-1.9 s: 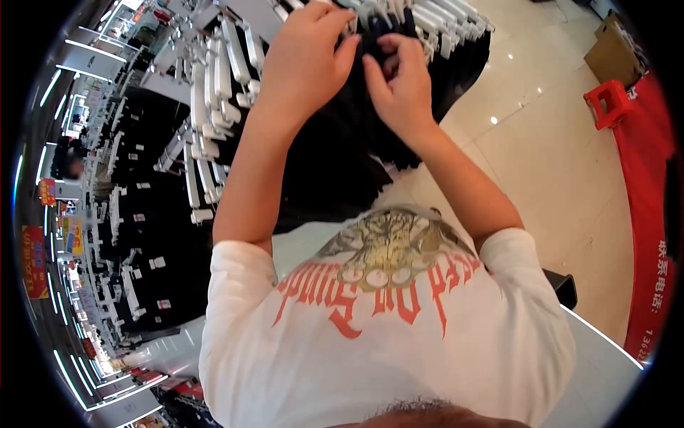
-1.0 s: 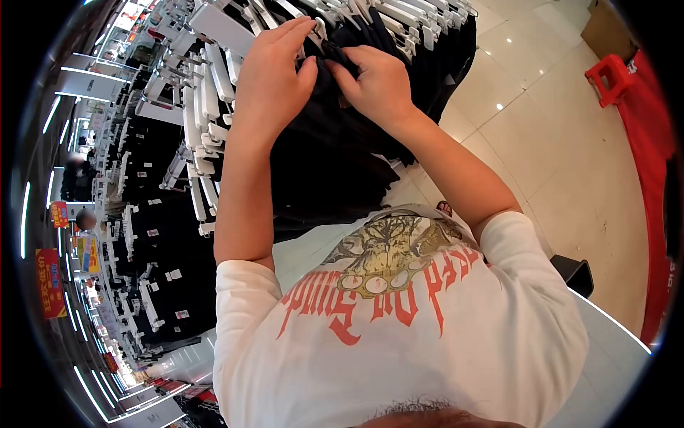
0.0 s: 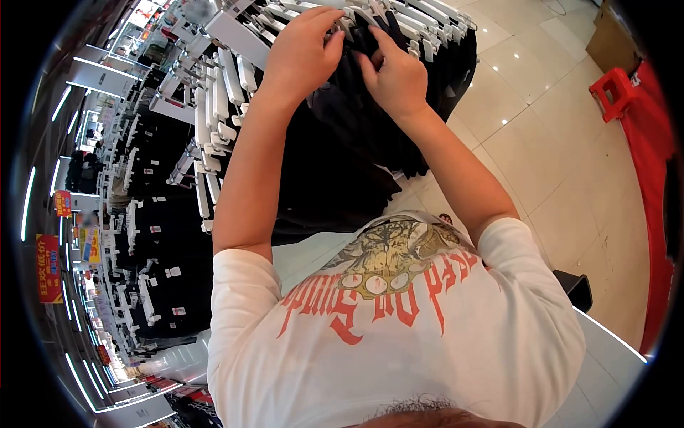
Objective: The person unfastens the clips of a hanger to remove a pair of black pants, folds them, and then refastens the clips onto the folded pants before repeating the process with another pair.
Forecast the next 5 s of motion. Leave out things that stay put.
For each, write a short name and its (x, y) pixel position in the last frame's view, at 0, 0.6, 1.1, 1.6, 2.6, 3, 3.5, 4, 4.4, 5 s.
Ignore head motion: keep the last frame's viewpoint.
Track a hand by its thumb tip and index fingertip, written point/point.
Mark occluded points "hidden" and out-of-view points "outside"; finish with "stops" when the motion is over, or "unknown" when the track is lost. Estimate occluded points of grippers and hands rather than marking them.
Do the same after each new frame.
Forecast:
left hand: (346, 32)/(346, 11) (331, 34)/(336, 9) (347, 24)/outside (354, 30)/(355, 9) (371, 15)/outside (381, 26)/(388, 2) (435, 179)/(438, 160) (430, 103)/(412, 75) (436, 87)/(425, 75) (423, 86)/(402, 75)
right hand: (356, 58)/(371, 35) (354, 50)/(364, 52) (365, 49)/(379, 39) (370, 52)/(376, 50) (378, 41)/(382, 40) (405, 99)/(411, 94) (486, 218)/(488, 221) (489, 175)/(488, 176) (454, 46)/(451, 37) (428, 57)/(405, 44)

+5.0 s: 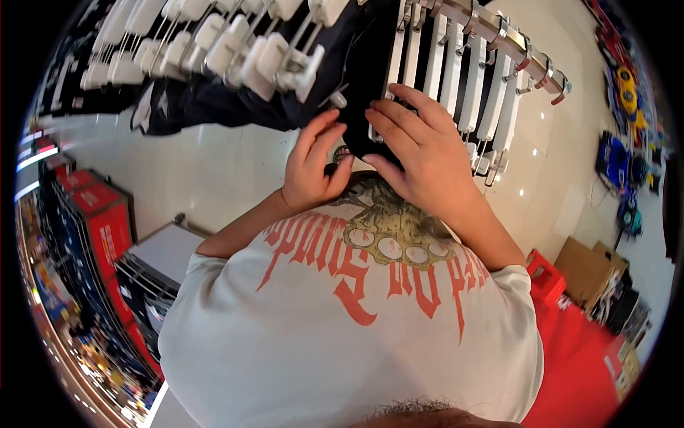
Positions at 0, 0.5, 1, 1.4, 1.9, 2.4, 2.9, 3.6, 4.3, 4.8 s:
black pants: (363, 102) (374, 141) (368, 144) (363, 143) (361, 149) (354, 139) (364, 147) (371, 154) (368, 157) (373, 150)
left hand: (348, 156)/(342, 125) (349, 148)/(356, 115) (349, 151)/(344, 126) (342, 158)/(344, 120) (344, 161)/(341, 127) (343, 153)/(317, 119) (358, 163)/(346, 134) (379, 162)/(365, 153) (370, 165)/(356, 157) (364, 155)/(357, 153)
right hand: (378, 156)/(376, 116) (396, 187)/(390, 131) (401, 196)/(396, 125) (373, 137)/(362, 102) (360, 148)/(353, 94) (360, 155)/(345, 97) (387, 145)/(363, 97) (402, 149)/(387, 125) (386, 147)/(357, 127) (387, 143)/(361, 126)

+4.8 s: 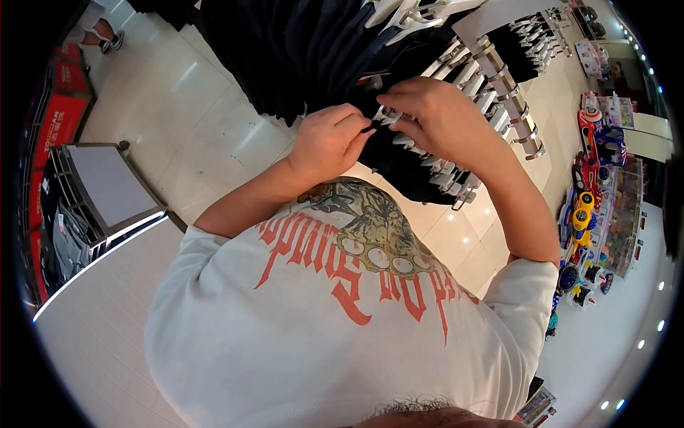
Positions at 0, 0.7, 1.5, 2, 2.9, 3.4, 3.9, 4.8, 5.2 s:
black pants: (374, 133) (361, 135) (364, 142) (364, 138) (373, 125) (377, 133) (356, 141) (349, 127) hidden
left hand: (368, 131)/(366, 124) (369, 155)/(361, 135) (360, 130)/(359, 117) (369, 136)/(365, 117) (377, 127)/(373, 118) (375, 124)/(374, 114) (356, 135)/(350, 123) (355, 144)/(348, 150) (395, 194)/(386, 183)
right hand: (400, 125)/(388, 101) (453, 171)/(470, 139) (462, 226)/(470, 219) (442, 244)/(449, 236) (406, 116)/(391, 95) (406, 110)/(392, 93) (429, 131)/(421, 108) (417, 236)/(418, 228) (439, 234)/(435, 234)

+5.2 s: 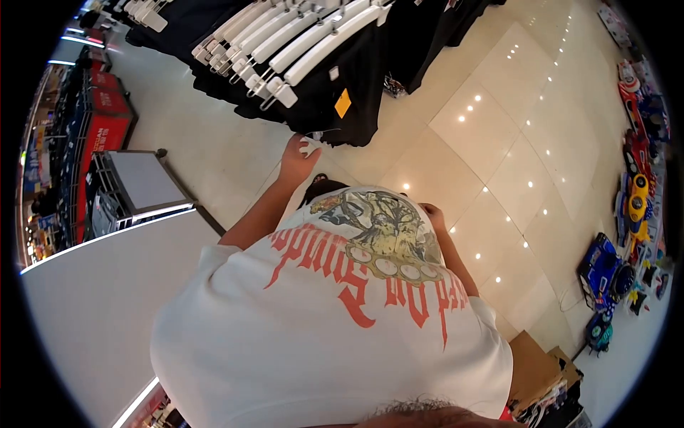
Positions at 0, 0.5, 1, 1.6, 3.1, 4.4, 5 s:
black pants with yellow tag: (333, 98) (333, 98) (321, 117) (327, 120) (382, 42) (397, 49) (380, 63)
white clip hanger: (326, 48) (326, 48) (326, 48) (329, 55) (327, 56) (323, 66) (321, 75)
left hand: (317, 146)/(306, 136) (330, 136)/(314, 132) (335, 124)/(324, 128) (333, 161)/(323, 155) (388, 66)/(387, 71) (391, 77)/(391, 84) (399, 75)/(399, 78)
right hand: (417, 205)/(416, 207) (447, 216)/(446, 222) (455, 160)/(457, 162) (363, 58)/(357, 40) (386, 55)/(371, 45) (377, 50)/(365, 44) (383, 68)/(368, 69)

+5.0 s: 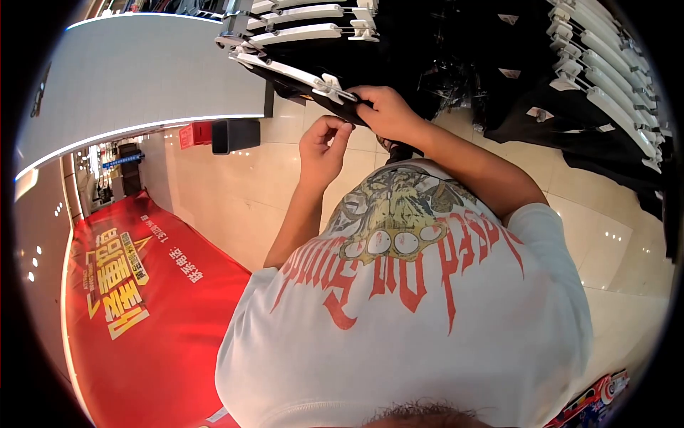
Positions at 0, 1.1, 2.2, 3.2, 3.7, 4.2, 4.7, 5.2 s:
black pants with yellow tag: (331, 104) (340, 91) (339, 124) (340, 180) (324, 215) (333, 183) (361, 96) (359, 78)
white clip hanger: (291, 73) (283, 59) stops
left hand: (349, 126)/(346, 127) (287, 90)/(288, 81) (308, 156)/(315, 149) (338, 241)/(345, 232) (336, 271)/(343, 265) (342, 257)/(347, 252) (335, 173)/(330, 159) (299, 84)/(298, 77)
right hand: (354, 105)/(341, 94) (371, 84)/(382, 90) (364, 154)/(374, 144) (375, 248)/(381, 233) (364, 280)/(366, 274) (371, 260)/(373, 257) (435, 220)/(438, 218) (444, 230)/(445, 230)

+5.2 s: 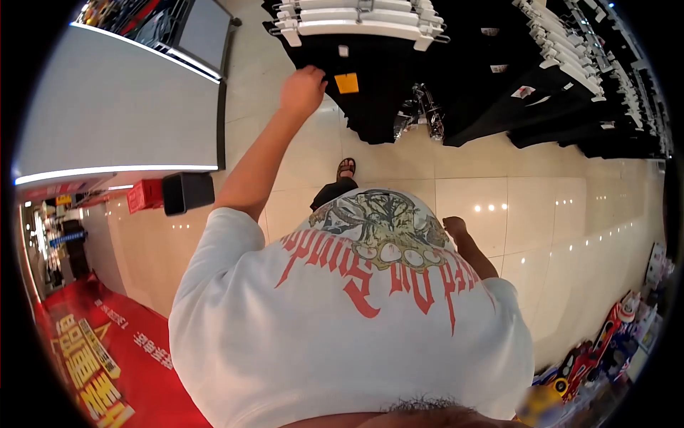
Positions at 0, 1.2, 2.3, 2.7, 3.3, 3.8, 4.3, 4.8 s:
black pants with yellow tag: (367, 83) (359, 86) (350, 75) (350, 75) (352, 80) stops
left hand: (324, 81)/(323, 74) (319, 106)/(322, 99) (310, 86)/(313, 80) (313, 89)/(316, 83) (313, 89)/(308, 84) (317, 92)/(317, 89) stops
right hand: (443, 226)/(443, 225) (335, 96)/(339, 95) (328, 86)/(327, 82) (329, 87)/(326, 84) (333, 93)/(329, 89) (333, 90)/(330, 88) (327, 89)/(331, 90) (333, 89)/(335, 89)

